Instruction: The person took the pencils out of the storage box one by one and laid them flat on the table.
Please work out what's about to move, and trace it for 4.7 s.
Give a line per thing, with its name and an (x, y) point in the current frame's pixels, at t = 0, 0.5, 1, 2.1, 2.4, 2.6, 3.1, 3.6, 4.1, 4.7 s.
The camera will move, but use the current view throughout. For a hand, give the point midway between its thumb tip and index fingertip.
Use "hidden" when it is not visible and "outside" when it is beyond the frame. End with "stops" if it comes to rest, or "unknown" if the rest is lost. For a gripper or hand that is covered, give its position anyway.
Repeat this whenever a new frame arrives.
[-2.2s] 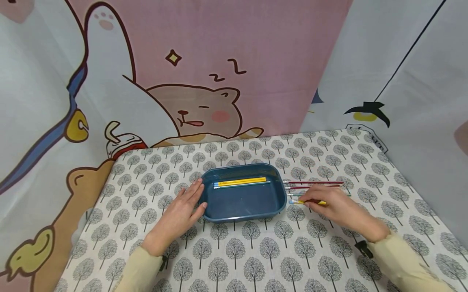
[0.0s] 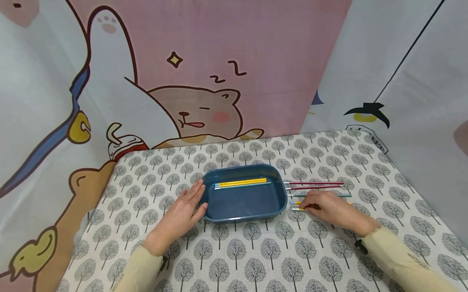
right hand: (309, 210) (309, 210) (308, 210) (295, 189) (281, 182) (270, 179) (240, 176) (226, 179) (223, 176) (220, 179)

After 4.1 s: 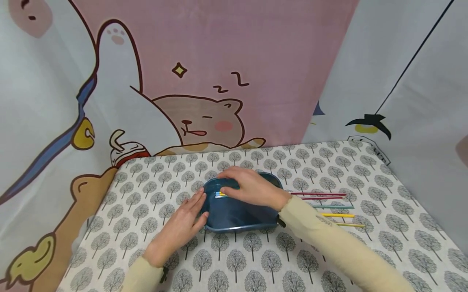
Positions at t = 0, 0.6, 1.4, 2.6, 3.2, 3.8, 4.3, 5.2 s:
thin teal paintbrush: (244, 195) (244, 195) (244, 195) (246, 199) (247, 200) (247, 199) (246, 194) (246, 184)
right hand: (224, 184) (221, 186) (227, 195) (230, 201) (232, 203) (232, 201) (231, 194) (231, 184)

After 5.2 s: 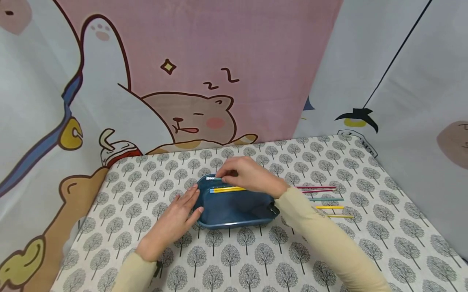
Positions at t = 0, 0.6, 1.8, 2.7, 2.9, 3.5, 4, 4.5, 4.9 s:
thin teal paintbrush: (238, 180) (248, 179) (288, 183) (309, 191) (311, 193) (319, 203) (321, 210) (320, 215) (321, 221)
right hand: (223, 180) (234, 177) (277, 179) (303, 189) (306, 193) (311, 204) (310, 210) (307, 216) (307, 222)

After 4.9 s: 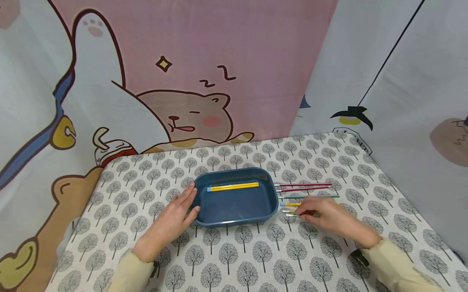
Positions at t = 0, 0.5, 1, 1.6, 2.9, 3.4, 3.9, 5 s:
right hand: (304, 219) (302, 220) (302, 220) (302, 221) (303, 221) (299, 209) (286, 196) (232, 187)

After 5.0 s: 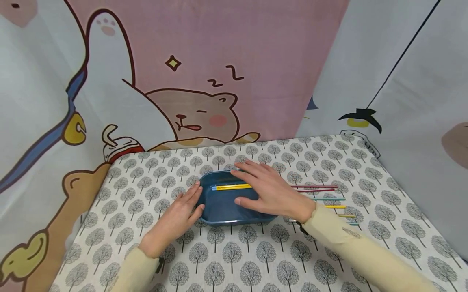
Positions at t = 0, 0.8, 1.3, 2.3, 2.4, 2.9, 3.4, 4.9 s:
right hand: (238, 186) (219, 182) (214, 183) (222, 190) (222, 190) (224, 191) stops

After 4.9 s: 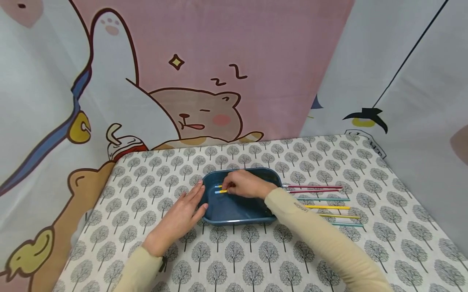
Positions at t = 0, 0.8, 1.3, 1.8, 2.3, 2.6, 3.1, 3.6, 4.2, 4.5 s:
yellow pencil with blue cap: (242, 190) (240, 181) (242, 175) (255, 177) (267, 182) (273, 183) (286, 187) (295, 192) (306, 202) (311, 206)
right hand: (229, 192) (228, 181) (231, 174) (244, 175) (258, 180) (264, 181) (277, 184) (288, 190) (299, 199) (304, 203)

